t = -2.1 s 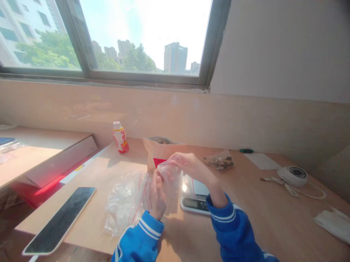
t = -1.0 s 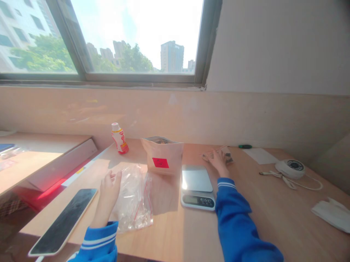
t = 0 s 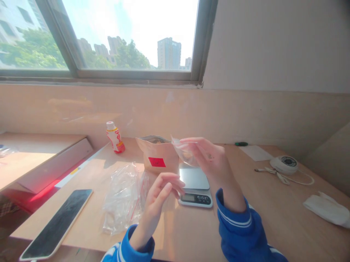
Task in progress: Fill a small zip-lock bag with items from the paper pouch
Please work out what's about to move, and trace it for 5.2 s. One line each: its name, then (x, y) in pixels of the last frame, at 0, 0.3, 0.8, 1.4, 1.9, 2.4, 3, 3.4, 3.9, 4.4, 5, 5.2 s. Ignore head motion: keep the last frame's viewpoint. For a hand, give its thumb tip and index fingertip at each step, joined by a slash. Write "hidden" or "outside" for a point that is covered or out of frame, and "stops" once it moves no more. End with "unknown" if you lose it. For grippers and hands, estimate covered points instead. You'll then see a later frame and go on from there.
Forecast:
clear zip-lock bag: (187, 151) (197, 147) (161, 178) (156, 176) (151, 174) (158, 177) (164, 174) (154, 176) (155, 177) (153, 177) (155, 175) (152, 173)
dark and tan dried slices: hidden hidden hidden hidden hidden hidden hidden hidden hidden (174, 172) (169, 130) (157, 137)
left hand: (171, 183)/(178, 179) (169, 185)/(178, 182) (148, 168)/(165, 176) (164, 172)/(167, 175) (164, 173)/(164, 187) (167, 185)/(168, 197) (175, 184)/(172, 174) (167, 178)/(166, 172) (168, 178)/(166, 170) (168, 179)/(167, 177) (168, 178)/(170, 178) (167, 177)/(170, 176)
right hand: (193, 144)/(183, 143) (219, 142)/(208, 130) (162, 172)/(153, 173) (162, 176)/(164, 172) (164, 179)/(168, 184) (172, 164)/(175, 167) (178, 157)/(174, 158) (170, 167)/(162, 168) (170, 178)/(163, 174) (174, 166)/(166, 164) (175, 133)/(171, 126) (164, 138)/(157, 132)

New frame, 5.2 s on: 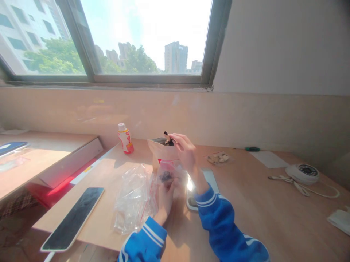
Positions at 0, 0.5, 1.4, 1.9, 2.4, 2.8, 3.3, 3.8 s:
brown dried pieces: hidden hidden hidden hidden (171, 175) (172, 174) (187, 161) (180, 141)
right hand: (175, 141)/(168, 135) (171, 149)/(165, 145) (169, 174)/(172, 175) unknown

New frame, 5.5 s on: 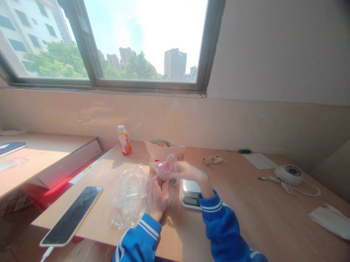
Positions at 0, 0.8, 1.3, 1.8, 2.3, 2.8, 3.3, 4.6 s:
clear zip-lock bag: (166, 170) (167, 176) (168, 177) (167, 177) (165, 172) (170, 172) (159, 176) (138, 196)
tan dried slice: (172, 180) (174, 137) hidden hidden hidden hidden hidden hidden
left hand: (168, 180)/(163, 173) (165, 182)/(163, 176) (166, 181)/(164, 176) (161, 179)/(160, 174) (159, 176)/(158, 172) (162, 179)/(163, 172) (147, 173)/(149, 168) (139, 194)/(140, 182)
right hand: (167, 176)/(174, 176) (178, 143)/(179, 141) (168, 149)/(164, 147) (170, 165)/(170, 163) (170, 165)/(175, 165) (175, 158)/(177, 157) (166, 181)/(166, 172) (213, 159)/(212, 158)

